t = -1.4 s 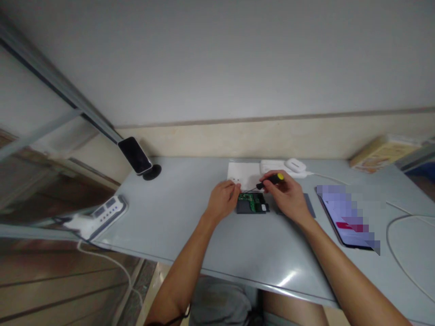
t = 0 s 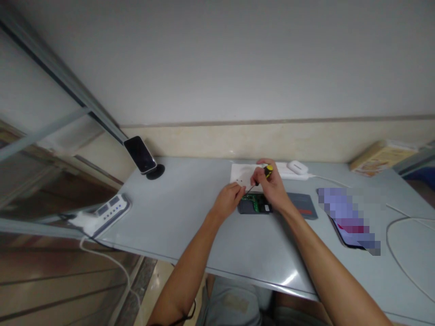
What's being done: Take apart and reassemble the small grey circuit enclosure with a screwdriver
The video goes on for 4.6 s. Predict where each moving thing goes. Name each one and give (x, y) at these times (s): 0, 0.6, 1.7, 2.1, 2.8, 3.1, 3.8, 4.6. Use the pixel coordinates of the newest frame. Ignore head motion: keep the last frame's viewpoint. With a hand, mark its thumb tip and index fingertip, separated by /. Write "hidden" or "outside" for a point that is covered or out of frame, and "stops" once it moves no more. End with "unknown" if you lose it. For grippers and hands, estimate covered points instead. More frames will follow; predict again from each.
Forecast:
right hand: (259, 168)/(257, 167) (266, 165)/(256, 172) (265, 169)/(268, 174) (262, 170)/(260, 174) (265, 167)/(254, 170) (263, 168)/(253, 172) (263, 169)/(258, 172) (270, 167)/(256, 171)

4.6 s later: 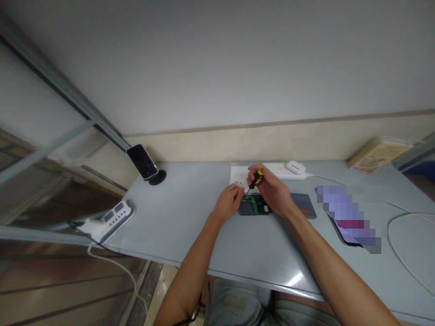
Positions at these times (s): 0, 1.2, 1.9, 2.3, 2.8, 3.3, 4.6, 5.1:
black and yellow screwdriver: (255, 180) (295, 212) (284, 216) (272, 217) (290, 202) (273, 187) stops
grey enclosure with circuit board: (254, 205) (256, 209) (257, 208) (259, 211) (263, 211) (255, 203) stops
grey enclosure cover with orange lettering: (302, 206) (286, 210) (276, 212) (262, 212) (265, 211) (256, 199) stops
left hand: (244, 188)/(245, 197) (246, 219)/(249, 194) (250, 225)/(250, 195) (253, 228)/(253, 195) (255, 222)/(253, 200) (245, 201)/(243, 207) (242, 185)/(244, 185) (243, 186)/(244, 185)
right hand: (265, 169)/(253, 173) (301, 222)/(280, 200) (292, 224)/(270, 202) (274, 225)/(257, 204) (280, 198)/(273, 196) (272, 179)/(271, 184) (280, 180)/(273, 186) (280, 181)/(275, 187)

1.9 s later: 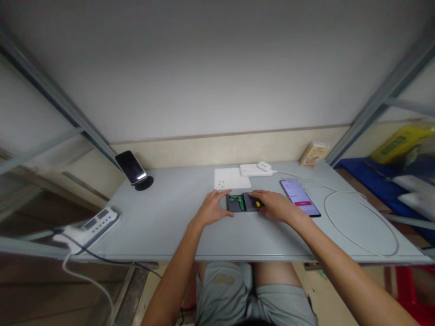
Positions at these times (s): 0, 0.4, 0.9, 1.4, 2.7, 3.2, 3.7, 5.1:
black and yellow screwdriver: (258, 204) (249, 206) (258, 188) (247, 180) (248, 182) (248, 182) (249, 183) (258, 175)
grey enclosure cover with orange lettering: (251, 202) (241, 203) (243, 200) (236, 193) (235, 195) (235, 195) (235, 195) (241, 196)
left hand: (232, 216)/(231, 191) (235, 219)/(233, 190) (236, 211)/(233, 194) (227, 195)/(226, 202) (224, 183)/(226, 184) (225, 184)/(226, 183) (225, 185)/(227, 184) (244, 197)/(246, 195)
right hand: (264, 209)/(247, 194) (251, 211)/(237, 197) (251, 186)/(247, 186) (246, 173)/(246, 179) (251, 174)/(248, 181) (251, 174)/(249, 182) (252, 176)/(251, 181) (247, 175)/(252, 175)

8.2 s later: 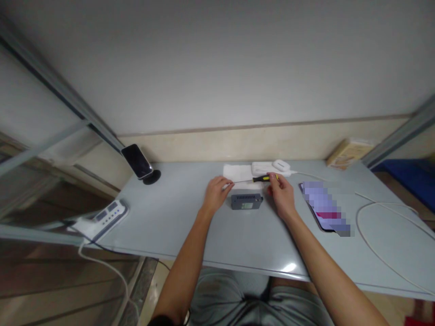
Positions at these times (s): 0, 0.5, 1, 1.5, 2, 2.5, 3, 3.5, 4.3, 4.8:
black and yellow screwdriver: (259, 179) (258, 180) (258, 180) (260, 180) (273, 182) (266, 187) (247, 185) (257, 178) (253, 182) (260, 180)
left hand: (234, 184)/(233, 185) (233, 183)/(233, 184) (233, 184)/(233, 184) (235, 186)/(235, 186) (229, 183)/(234, 184) (234, 197)/(241, 189) (234, 200)/(242, 189) (235, 199)/(240, 192) (234, 194)/(235, 196) (244, 212)/(243, 196)
right hand: (270, 173)/(265, 174) (269, 174)/(265, 174) (268, 174)/(265, 174) (270, 174)/(266, 174) (289, 174)/(282, 173) (274, 179)/(270, 178) (251, 184)/(238, 174) (261, 168)/(263, 168) (258, 181)/(259, 178) (269, 177)/(269, 176)

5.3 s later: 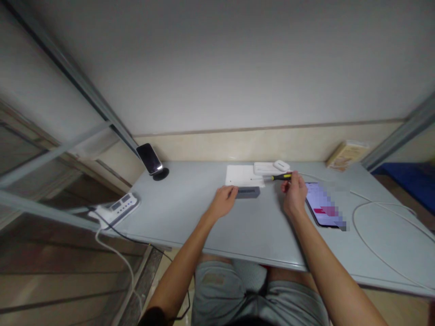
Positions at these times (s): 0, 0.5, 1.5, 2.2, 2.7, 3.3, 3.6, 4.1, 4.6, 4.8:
black and yellow screwdriver: (279, 177) (278, 178) (276, 178) (285, 176) (277, 168) (281, 172) (270, 169) (251, 179) stops
left hand: (238, 188)/(240, 194) (249, 183)/(252, 179) (249, 185)/(249, 185) (252, 189)/(253, 181) (252, 188)/(254, 184) (252, 188)/(255, 184) (242, 183)/(248, 176) (222, 179)/(226, 176) (230, 182)/(231, 179) (230, 181)/(232, 180)
right hand: (295, 169)/(288, 176) (294, 167)/(288, 177) (290, 169)/(286, 174) (304, 167)/(299, 171) (287, 162)/(282, 157) (293, 158)/(287, 166) (282, 164)/(275, 169) (256, 175)/(253, 176) (261, 173)/(255, 174) (262, 173)/(256, 174)

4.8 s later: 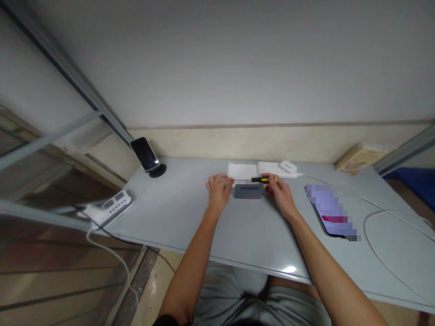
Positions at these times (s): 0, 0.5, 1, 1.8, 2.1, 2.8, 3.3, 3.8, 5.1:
black and yellow screwdriver: (258, 180) (260, 179) (262, 179) (269, 180) (266, 178) (260, 167) (273, 175) (287, 191) (294, 217)
left hand: (232, 181)/(234, 180) (231, 179)/(235, 180) (232, 180)/(236, 178) (238, 183)/(239, 183) (239, 183)/(240, 184) (238, 183)/(241, 182) (248, 191)/(247, 183) (243, 186)/(245, 186) (234, 209)/(236, 210)
right hand: (269, 175)/(261, 175) (273, 174)/(264, 174) (274, 174)/(265, 174) (283, 172)/(273, 174) (273, 171)/(268, 172) (264, 159)/(265, 158) (284, 171)/(280, 175) (299, 197)/(295, 194) (309, 212)/(297, 214)

